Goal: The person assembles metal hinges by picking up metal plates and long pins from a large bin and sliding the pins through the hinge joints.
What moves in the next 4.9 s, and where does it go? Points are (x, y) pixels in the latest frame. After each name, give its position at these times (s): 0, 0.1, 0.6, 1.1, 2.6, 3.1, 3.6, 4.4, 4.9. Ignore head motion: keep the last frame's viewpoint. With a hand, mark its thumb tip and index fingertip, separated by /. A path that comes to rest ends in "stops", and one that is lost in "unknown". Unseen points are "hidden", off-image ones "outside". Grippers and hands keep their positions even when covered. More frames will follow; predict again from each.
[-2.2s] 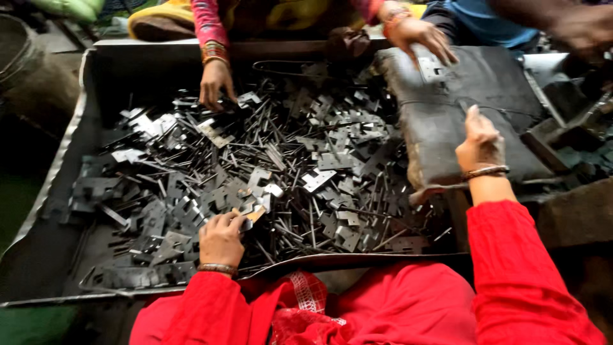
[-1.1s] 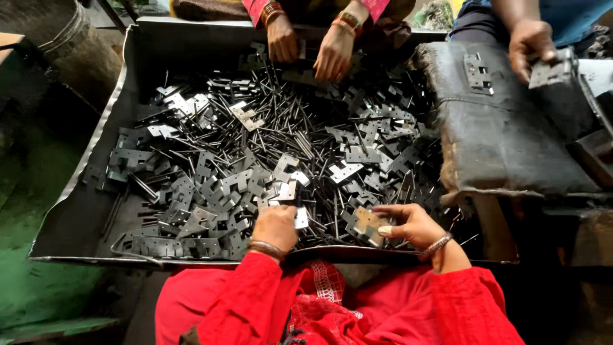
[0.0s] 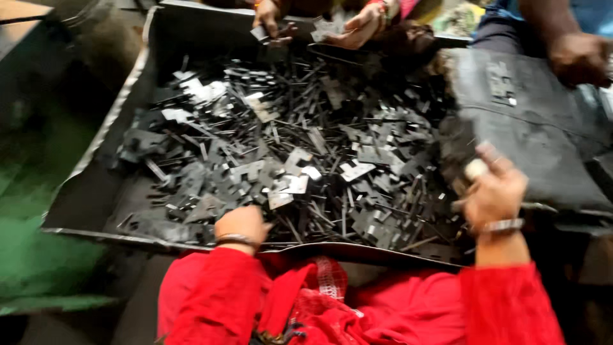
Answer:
notched steel hinge plate: (458, 146) (518, 122) (516, 140) (516, 140) hidden hidden hidden hidden hidden
brownish steel hinge plate: (464, 142) (527, 119) (529, 143) (529, 143) (529, 143) (529, 143) hidden hidden hidden
notched steel hinge plate: hidden hidden (281, 196) (331, 211) (524, 150) (534, 152) hidden hidden hidden
notched steel hinge plate: hidden hidden (381, 217) (378, 210) (536, 151) (543, 155) hidden hidden hidden
notched steel hinge plate: hidden hidden hidden hidden (284, 163) (315, 179) (307, 179) (303, 212) (356, 202)
notched steel hinge plate: hidden hidden hidden hidden hidden hidden hidden (383, 200) (365, 196)
left hand: (272, 226)/(256, 223) (266, 231)/(250, 223) (289, 207)/(283, 204) (320, 209)/(325, 207) (278, 192)/(284, 180) (295, 195)/(297, 174) (324, 192)/(330, 169) (297, 187)/(302, 181) (358, 213)/(358, 201)
right hand: (474, 171)/(479, 151) (529, 142)/(539, 123) (377, 218)/(386, 208) (386, 210)/(391, 204) (554, 153)/(561, 135) (366, 220)/(366, 203) (374, 214)/(359, 194) (398, 207)/(394, 199) (376, 217)/(374, 196)

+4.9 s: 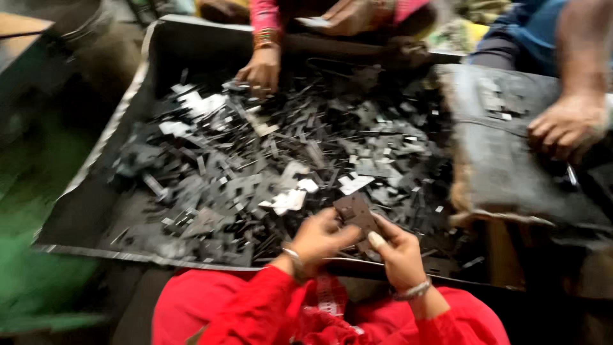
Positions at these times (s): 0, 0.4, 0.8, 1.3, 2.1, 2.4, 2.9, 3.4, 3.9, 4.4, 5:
notched steel hinge plate: (351, 218) (425, 195) (518, 166) (518, 166) hidden hidden hidden hidden hidden hidden hidden
notched steel hinge plate: (359, 213) (434, 193) (530, 169) (530, 169) hidden hidden hidden hidden hidden hidden hidden
notched steel hinge plate: hidden (273, 178) (308, 185) (294, 178) (268, 198) (283, 227) (358, 204) (505, 143) (511, 161) stops
notched steel hinge plate: hidden hidden hidden hidden (383, 232) (385, 209) (367, 206) (514, 146) (521, 163) stops
notched steel hinge plate: hidden hidden hidden hidden hidden hidden (271, 204) (317, 179) (325, 213) (255, 191) (303, 236)
left hand: (352, 231)/(352, 219) (282, 187)/(264, 169) (315, 194)/(310, 187) (312, 195)/(319, 198) (290, 206)/(287, 201) (285, 208)/(297, 204) (342, 232)/(327, 202) (303, 189)/(303, 187) (322, 220)/(316, 214) (279, 207)/(270, 154) (292, 235)/(301, 232)
right hand: (370, 235)/(368, 213) (513, 168)/(524, 149) (415, 204)/(415, 196) (419, 235)/(409, 231) (386, 251)/(391, 225) (390, 222)/(385, 209) (375, 218)/(372, 201) (491, 168)/(493, 153) (381, 253)/(377, 243) (379, 255)/(369, 235) (387, 258)/(368, 240)

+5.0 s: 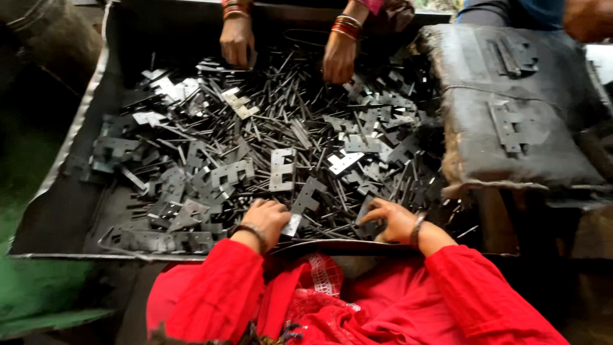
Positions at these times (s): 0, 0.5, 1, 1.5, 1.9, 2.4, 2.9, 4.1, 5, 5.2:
notched steel hinge plate: (290, 225) (252, 212) (314, 219) (368, 205) (561, 101) (541, 125) (541, 125) hidden hidden hidden
notched steel hinge plate: (367, 211) (386, 206) (356, 202) (379, 205) (566, 102) (553, 125) (553, 125) hidden hidden hidden
notched steel hinge plate: hidden hidden hidden hidden (275, 164) (272, 161) (248, 179) (455, 117) (503, 126) (503, 126)
notched steel hinge plate: hidden hidden hidden hidden hidden (367, 219) (374, 178) (464, 116) (516, 126) (516, 126)
notched steel hinge plate: hidden hidden hidden hidden hidden hidden hidden (316, 192) (282, 196) (284, 198)
left hand: (280, 224)/(289, 220) (254, 191)/(258, 183) (311, 203)/(325, 193) (302, 184)/(298, 181) (274, 175)/(256, 156) (267, 174)/(261, 165) (260, 177)/(256, 166) (319, 204)/(303, 174) (278, 201)/(280, 185) (282, 199)/(276, 184)
right hand: (380, 238)/(359, 222) (397, 204)/(400, 200) (378, 219)/(376, 202) (385, 215)/(381, 199) (554, 122)/(567, 107) (369, 202)/(374, 186) (370, 178)/(368, 170) (472, 130)/(473, 118) (376, 222)/(364, 207) (377, 197)/(378, 187)

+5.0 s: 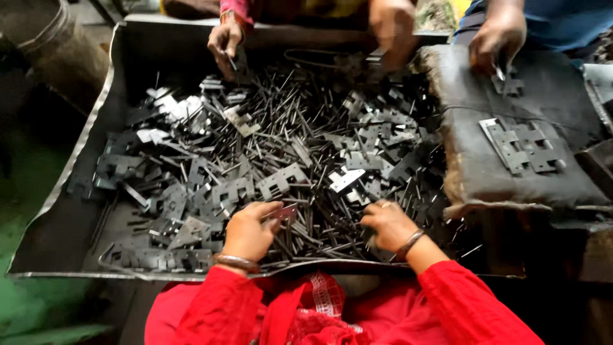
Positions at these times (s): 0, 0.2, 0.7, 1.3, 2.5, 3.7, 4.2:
notched steel hinge plate: (281, 215) (282, 218) (235, 193) (280, 189) (306, 186) (280, 208) (293, 211)
notched steel hinge plate: hidden (374, 212) (380, 226) (400, 224) (387, 188) (397, 221) (385, 214)
left hand: (277, 220)/(279, 204) (281, 219)/(275, 203) (231, 173)/(235, 161) (286, 187)/(285, 182) (291, 193)/(290, 184) (276, 202)/(278, 196) (291, 203)/(293, 201)
right hand: (375, 240)/(363, 225) (376, 215)/(377, 205) (393, 232)/(393, 227) (409, 219)/(406, 203) (379, 204)/(379, 192) (407, 212)/(406, 202) (396, 213)/(392, 201)

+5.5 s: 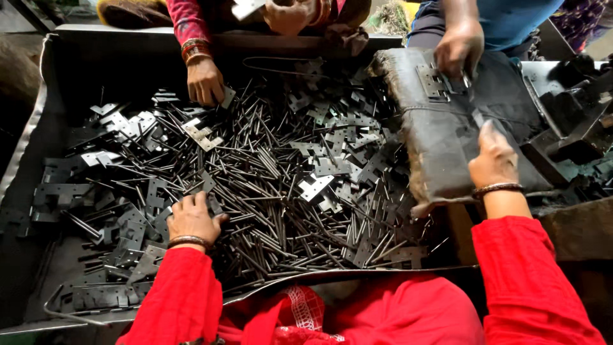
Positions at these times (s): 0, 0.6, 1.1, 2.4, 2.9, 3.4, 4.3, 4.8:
notched steel hinge plate: (477, 119) (455, 164) (455, 164) hidden hidden hidden hidden hidden
notched steel hinge plate: (481, 120) (466, 163) (466, 163) hidden hidden hidden hidden hidden
notched steel hinge plate: (207, 196) (236, 227) (180, 204) (333, 209) (469, 88) (466, 143) stops
notched steel hinge plate: hidden (295, 197) (355, 230) (342, 207) (475, 87) (481, 143) stops
notched steel hinge plate: hidden hidden hidden hidden (184, 228) (285, 222) (243, 242) (227, 245)
notched steel hinge plate: hidden hidden hidden hidden hidden hidden (371, 207) (359, 222)
left hand: (225, 217)/(201, 195) (230, 225)/(235, 223) (203, 218)/(189, 177) (153, 278)/(144, 256) (163, 257)/(161, 239) (286, 238)/(288, 232) (244, 242)/(249, 231) (210, 237)/(232, 239)
right hand: (481, 153)/(490, 119) (312, 206)/(300, 195) (355, 229)/(341, 217) (350, 225)/(341, 202) (476, 130)/(484, 97) (368, 215)/(386, 197) (366, 221)/(367, 201) (377, 220)/(378, 205)

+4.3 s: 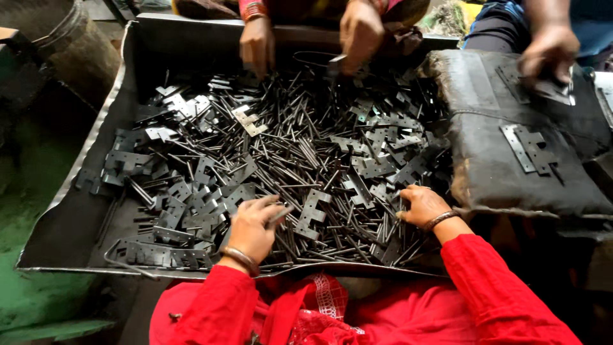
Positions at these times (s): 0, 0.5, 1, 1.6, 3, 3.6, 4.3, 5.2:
notched steel hinge plate: (278, 217) (263, 217) (234, 178) (389, 230) hidden hidden (507, 150) (507, 150)
notched steel hinge plate: (404, 203) (392, 214) (378, 231) (396, 227) hidden hidden (521, 148) (521, 148)
notched steel hinge plate: (312, 213) (312, 213) (312, 213) (312, 213) (310, 207) (250, 215) (287, 233) (261, 222)
long steel pin: hidden hidden hidden hidden (488, 125) (516, 157) hidden hidden
left hand: (281, 217)/(286, 207) (251, 206)/(270, 212) (234, 187)/(227, 154) (294, 184)/(298, 179) (304, 240)/(310, 225) (246, 198)/(251, 200) (272, 234)/(277, 228) (284, 228)/(278, 203)
right hand: (398, 216)/(401, 197) (413, 213)/(416, 198) (386, 228)/(385, 221) (399, 216)/(389, 208) (496, 155)/(496, 126) (500, 167)/(495, 135) (417, 208)/(417, 193) (430, 211)/(422, 201)

